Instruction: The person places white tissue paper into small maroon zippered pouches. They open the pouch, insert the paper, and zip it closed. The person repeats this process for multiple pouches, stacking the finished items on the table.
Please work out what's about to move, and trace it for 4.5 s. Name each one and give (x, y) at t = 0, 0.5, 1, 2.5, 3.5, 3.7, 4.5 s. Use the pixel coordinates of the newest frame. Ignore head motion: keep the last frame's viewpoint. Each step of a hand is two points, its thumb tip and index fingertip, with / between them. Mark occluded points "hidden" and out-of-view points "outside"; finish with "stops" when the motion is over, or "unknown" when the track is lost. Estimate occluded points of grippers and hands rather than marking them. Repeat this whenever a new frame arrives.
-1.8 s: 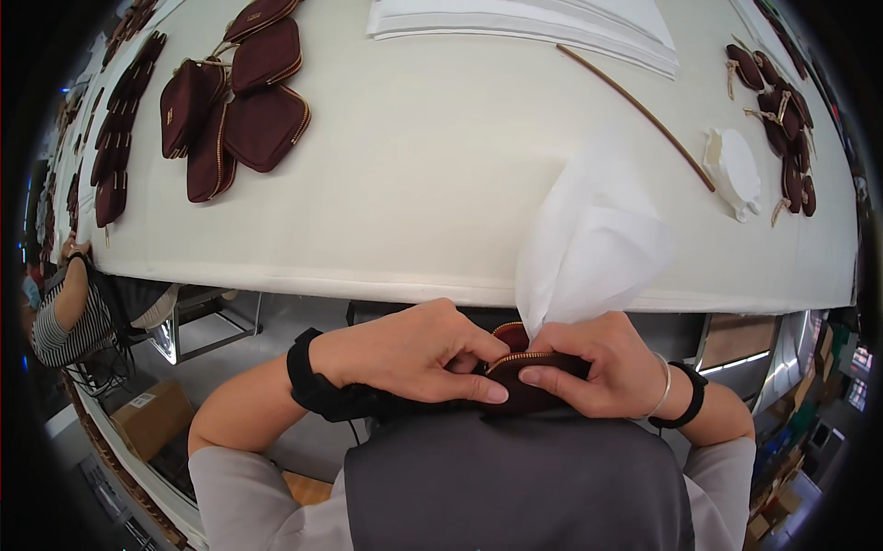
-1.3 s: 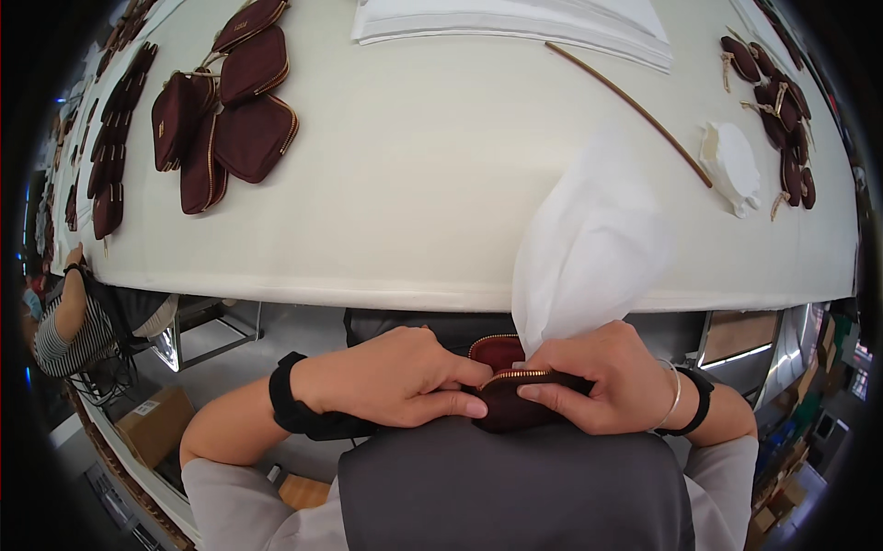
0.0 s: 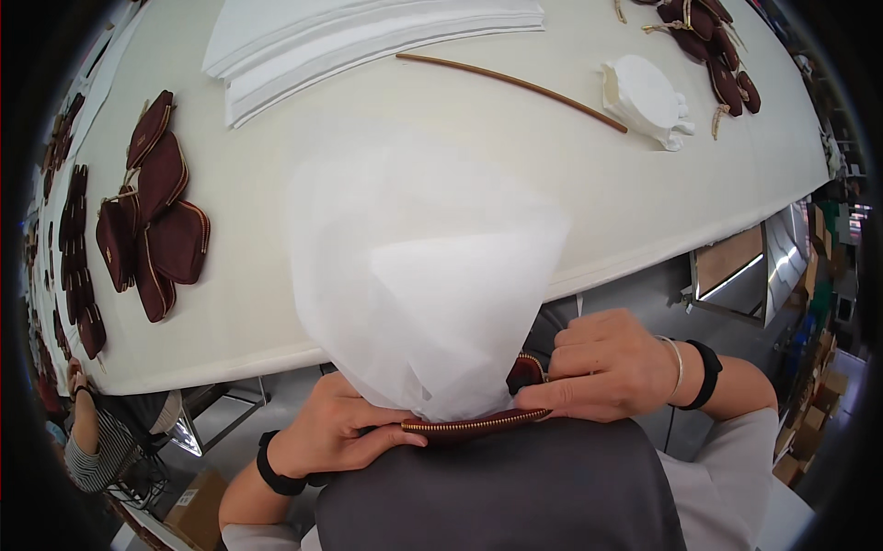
maroon zippered pouch: (476, 424) (474, 422) (474, 417) (463, 402) (433, 380) (431, 387) (421, 273)
white tissue paper sheet: (428, 282) (441, 268) (465, 288) (481, 294) (405, 304) (414, 322) (416, 176)
left hand: (419, 446)/(419, 418) (406, 425)/(428, 416) (406, 426)/(426, 412) (424, 411)/(423, 386) (412, 400)/(392, 370) (403, 396)/(381, 374) (375, 223)/(372, 228)
right hand: (544, 417)/(509, 393) (526, 404)/(500, 365) (512, 377)/(511, 356) (513, 389)/(511, 380) (464, 319)/(459, 314) (480, 376)/(483, 354) (452, 241)/(465, 238)

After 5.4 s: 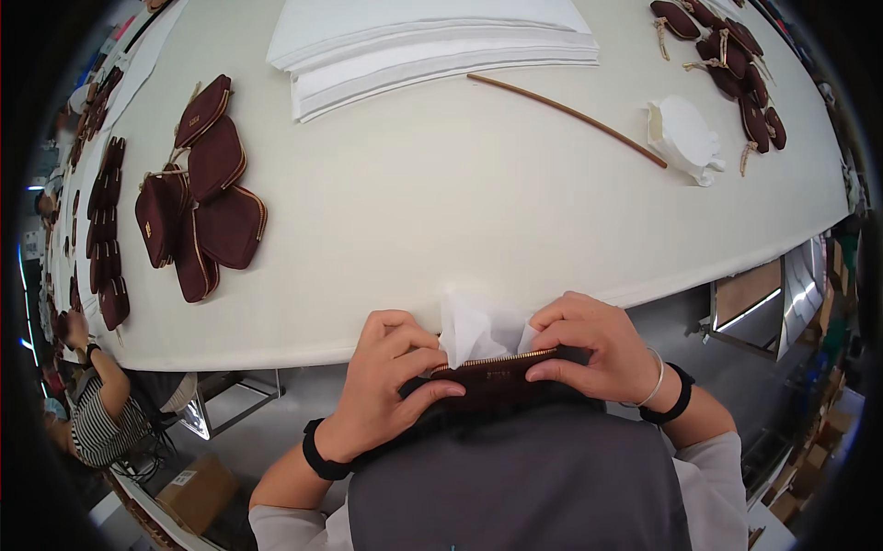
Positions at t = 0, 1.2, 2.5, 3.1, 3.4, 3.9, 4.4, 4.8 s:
maroon zippered pouch: (494, 384) (477, 260) (429, 289) (431, 295) (434, 296) (441, 298) (446, 296) (444, 291)
thin wooden stick: (573, 112) (573, 112) (553, 216) (524, 241) (511, 246) (505, 242) (502, 246) (514, 246)
left hand: (463, 390)/(447, 362) (458, 221)/(466, 199) (453, 252)/(442, 249) (458, 267)/(449, 256) (464, 266)/(448, 256) (471, 267)/(459, 257) (473, 257)/(460, 250) (464, 238)/(454, 232)
right hand: (530, 375)/(535, 352) (507, 233)/(502, 225) (625, 178)/(622, 175) (580, 201)/(582, 198) (567, 211)/(567, 204) (554, 209)/(556, 198) (538, 225)/(540, 217) (541, 229)/(545, 224)

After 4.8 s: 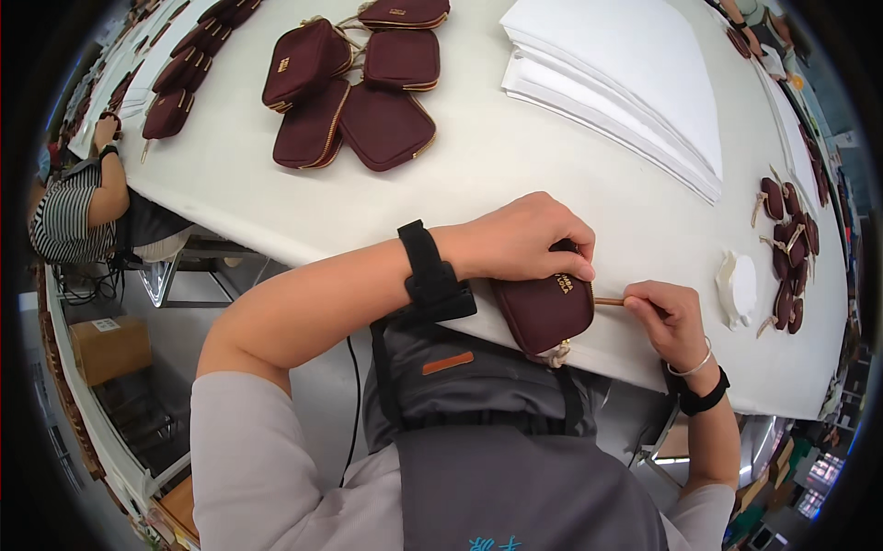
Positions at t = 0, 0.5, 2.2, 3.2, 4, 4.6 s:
maroon zippered pouch: (544, 304) (572, 261) (539, 265) (550, 318) stops
thin wooden stick: (608, 300) (640, 279) (686, 222) (699, 219) stops
left hand: (589, 274)/(576, 264) (604, 230)/(581, 229) (544, 229)/(543, 218) (564, 289)/(557, 280) stops
right hand: (628, 299)/(631, 297) (662, 274)/(657, 285) (699, 234)/(699, 232) (665, 109)/(658, 106) (654, 104)/(649, 98) (653, 124)/(642, 91)

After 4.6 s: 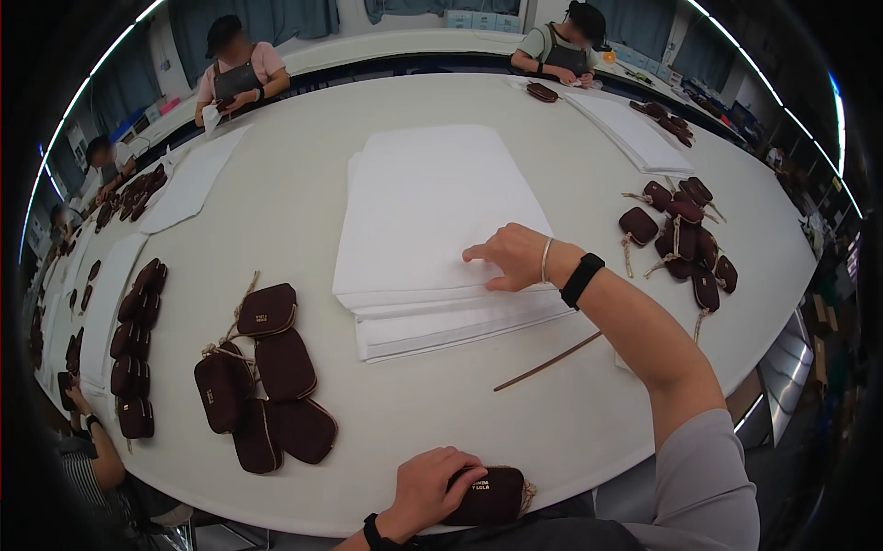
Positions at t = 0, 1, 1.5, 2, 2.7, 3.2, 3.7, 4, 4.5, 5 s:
maroon zippered pouch: (484, 496) (487, 501) (529, 538) (541, 541) (509, 538) (499, 536) (491, 539) (501, 540) (518, 530) (525, 543)
white tissue paper sheet: (439, 209) (441, 233) (459, 441) (469, 436) (467, 420) (443, 414) (448, 417) (435, 424) (462, 406) (610, 407)
left hand: (485, 470)/(475, 469) (502, 496)/(480, 477) (482, 530)/(488, 496) (488, 536)/(481, 504) (481, 530)/(481, 516) (484, 532)/(482, 517) (475, 534)/(471, 521) (479, 537)/(480, 524) (484, 550)/(473, 532) (480, 548)/(494, 539)
right hand: (494, 283)/(471, 259) (483, 273)/(485, 272) (514, 504)/(514, 499) (521, 519)/(520, 520) (511, 514)/(495, 505) (512, 544)/(501, 530) (510, 540)/(479, 511) (519, 550)/(501, 537) (554, 507)/(548, 495) (550, 531)/(545, 532)

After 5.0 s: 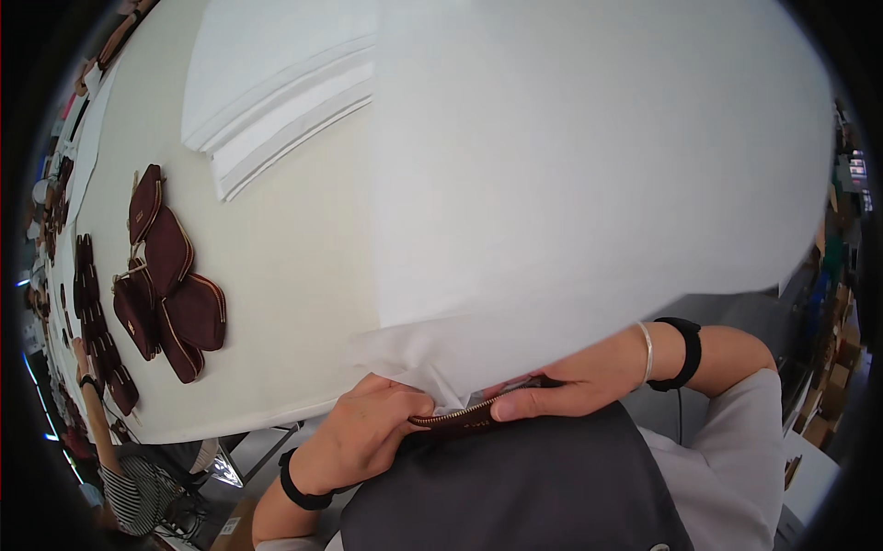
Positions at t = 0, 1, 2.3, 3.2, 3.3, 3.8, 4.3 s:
white tissue paper sheet: (579, 193) (568, 217) (625, 232) (463, 232) (454, 239) (469, 234) (474, 250)
left hand: (419, 421)/(428, 412) (405, 391)/(416, 374) (422, 397)/(427, 379) (441, 412)/(432, 394) (442, 409)/(430, 374) (466, 420)/(449, 376) (438, 402)/(424, 313)
right hand: (494, 413)/(498, 400) (528, 406)/(499, 376) (512, 355)/(502, 326) (500, 422)/(504, 376) (501, 413)/(503, 358) (499, 404)/(500, 369) (505, 415)/(502, 392)

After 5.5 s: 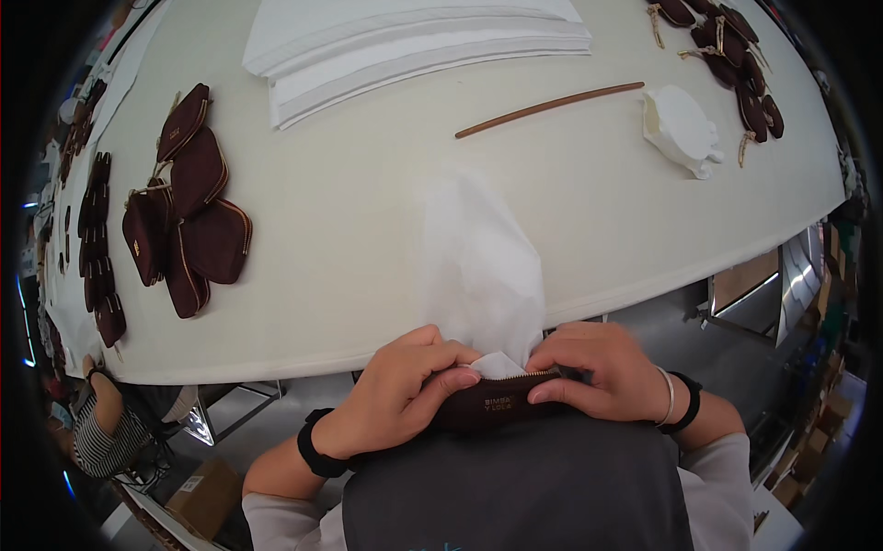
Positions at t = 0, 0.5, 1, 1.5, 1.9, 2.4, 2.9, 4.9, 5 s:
maroon zippered pouch: (497, 404) (497, 397) (499, 396) (491, 402) (489, 407) (498, 413) (504, 408) (463, 297) (466, 300)
white tissue paper sheet: (483, 275) (480, 273) (464, 292) (502, 317) (479, 332) (496, 365) (494, 373) (497, 258) (503, 260)
left hand: (474, 386)/(481, 365) (480, 411)/(469, 364) (479, 410)/(465, 364) (477, 414)/(459, 369) (469, 434)/(447, 391) (485, 434)/(467, 381) (490, 420)/(496, 354) (479, 257)/(492, 246) (478, 255)/(486, 248)
right hand: (532, 403)/(532, 375) (538, 406)/(524, 356) (535, 398)/(528, 344) (533, 402)/(536, 366) (535, 404)/(539, 370) (536, 396)/(524, 366) (543, 385)/(523, 353) (518, 263)/(497, 240) (517, 285)/(511, 247)

